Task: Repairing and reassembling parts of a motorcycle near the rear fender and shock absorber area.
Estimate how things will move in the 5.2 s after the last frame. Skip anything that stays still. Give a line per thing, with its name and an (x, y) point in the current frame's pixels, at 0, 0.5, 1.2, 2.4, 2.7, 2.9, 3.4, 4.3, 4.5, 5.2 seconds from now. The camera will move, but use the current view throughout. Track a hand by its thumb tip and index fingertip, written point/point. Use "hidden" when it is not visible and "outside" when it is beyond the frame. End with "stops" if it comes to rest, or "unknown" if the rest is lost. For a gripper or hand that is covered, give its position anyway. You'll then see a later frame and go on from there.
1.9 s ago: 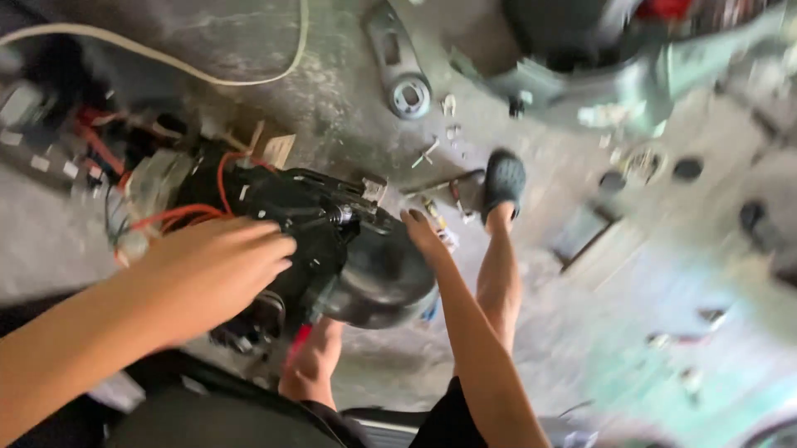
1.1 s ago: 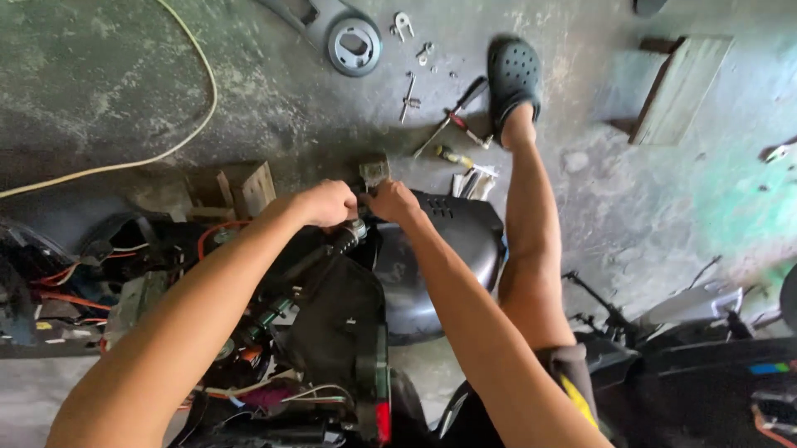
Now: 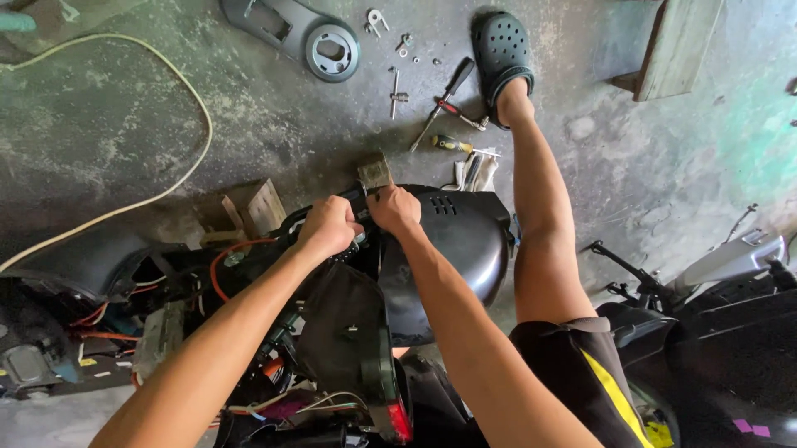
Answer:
left hand: (361, 231)/(348, 227) (356, 225)/(349, 222) (355, 221)/(354, 221) (358, 225)/(349, 226) (362, 222)/(348, 227) (361, 213)/(348, 220) (362, 221)/(345, 224) (352, 239)/(342, 234) (357, 246)/(344, 238) (356, 255)/(348, 246)

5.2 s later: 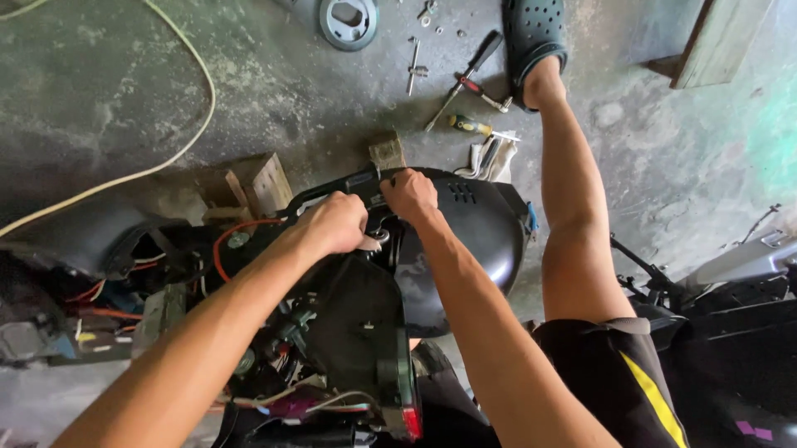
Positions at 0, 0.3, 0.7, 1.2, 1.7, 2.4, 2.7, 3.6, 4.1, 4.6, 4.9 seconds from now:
left hand: (370, 242)/(361, 232) (368, 243)/(351, 226) (367, 254)/(350, 236) (371, 213)/(371, 214) (380, 196)/(376, 201) (401, 247)/(381, 224) (407, 286)/(394, 260) (407, 411)/(400, 397) unknown

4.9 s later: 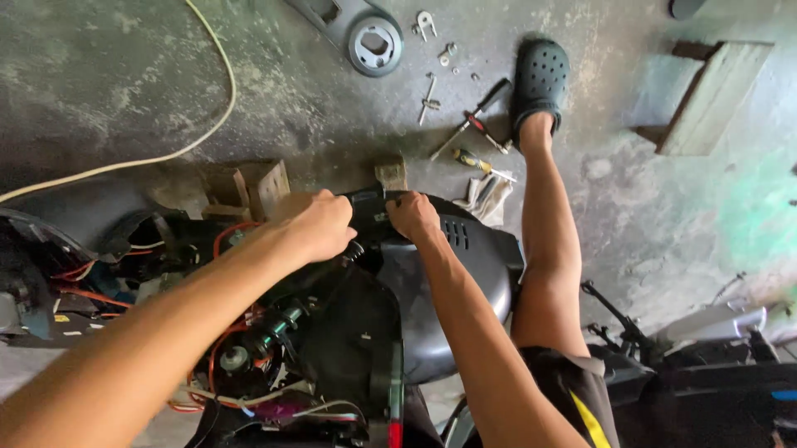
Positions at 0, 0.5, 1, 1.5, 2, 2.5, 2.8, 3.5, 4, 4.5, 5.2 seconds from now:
silver bolt: hidden hidden (344, 241) (370, 226) (372, 232) (372, 227) hidden hidden hidden hidden hidden
left hand: (360, 241)/(345, 231) (355, 253)/(332, 226) (345, 224)/(335, 233) (371, 215)/(358, 216) (375, 230)/(367, 224) (375, 236)/(376, 226) (377, 227)/(378, 225) (378, 222)/(376, 223) (369, 223)/(374, 223) stops

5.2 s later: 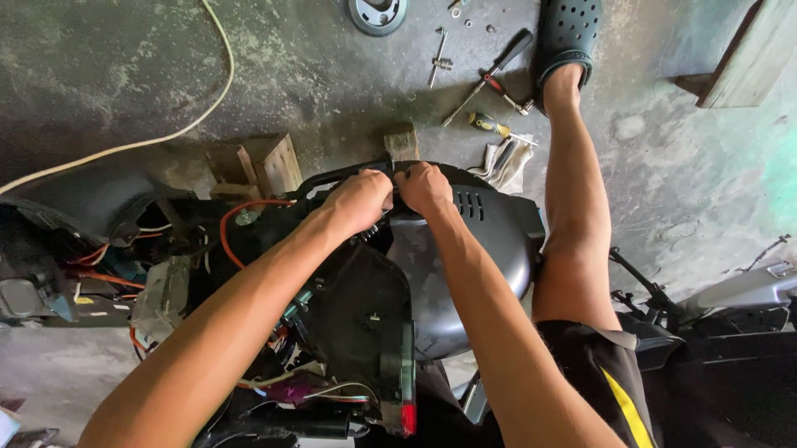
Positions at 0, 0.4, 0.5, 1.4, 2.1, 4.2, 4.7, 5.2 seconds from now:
left hand: (379, 199)/(384, 198) (381, 202)/(389, 202) (378, 199)/(385, 199) (388, 215)/(382, 206) (374, 237)/(375, 205) unknown
right hand: (398, 174)/(409, 179) (398, 173)/(410, 179) (398, 174)/(409, 178) (397, 175)/(410, 180) (398, 176)/(408, 180) (555, 105)/(544, 106) (474, 38)/(459, 38) (560, 25)/(561, 13)

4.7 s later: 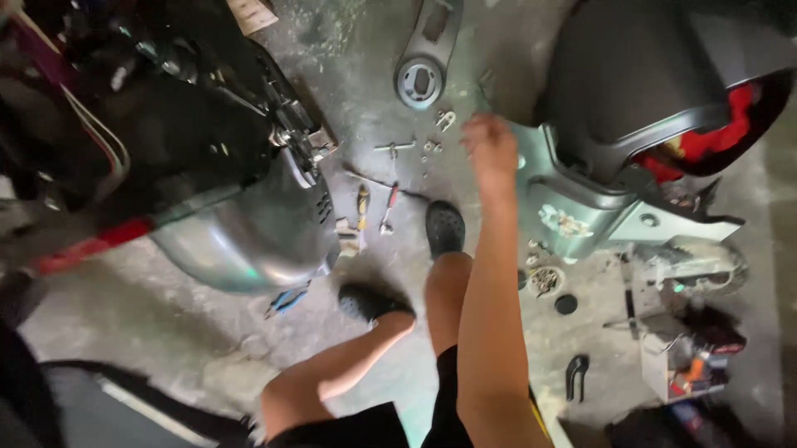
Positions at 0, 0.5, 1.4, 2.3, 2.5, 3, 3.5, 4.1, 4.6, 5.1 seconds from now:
large flat metal washer: hidden hidden (542, 262) (547, 263) (551, 271) (542, 271) (485, 260) (462, 256) (462, 237) (470, 228)
right hand: (477, 129)/(468, 122) (464, 202)/(467, 200) (538, 268)/(546, 258) (542, 263)/(551, 263) (542, 267)/(548, 268) (540, 278)/(547, 270) (485, 262)/(489, 261) (459, 266)/(456, 255) (459, 244)/(462, 228) (474, 233)/(475, 229)

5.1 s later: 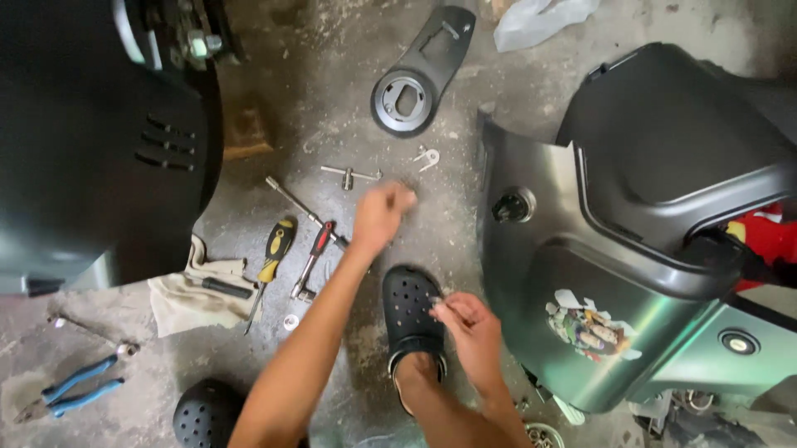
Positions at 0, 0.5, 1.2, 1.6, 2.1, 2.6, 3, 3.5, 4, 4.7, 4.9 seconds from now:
glossy dark rear fender: (93, 168) (93, 168) (93, 168) outside outside outside outside outside outside outside outside
large flat metal washer: (436, 302) (417, 306) (259, 70) (163, 81) (83, 148) outside (121, 116) (178, 104) (59, 17) (103, 96) (125, 131)
left hand: (415, 206)/(407, 213) (418, 155)/(420, 148) (229, 235)/(236, 211) outside outside unknown
right hand: (441, 311)/(443, 305) (425, 305)/(427, 299) (269, 55)/(259, 57) (166, 75)/(131, 16) (76, 149)/(79, 66) outside (107, 131)/(93, 49) (162, 102)/outside (43, 10)/outside (102, 101)/(102, 34) (128, 120)/(123, 109)

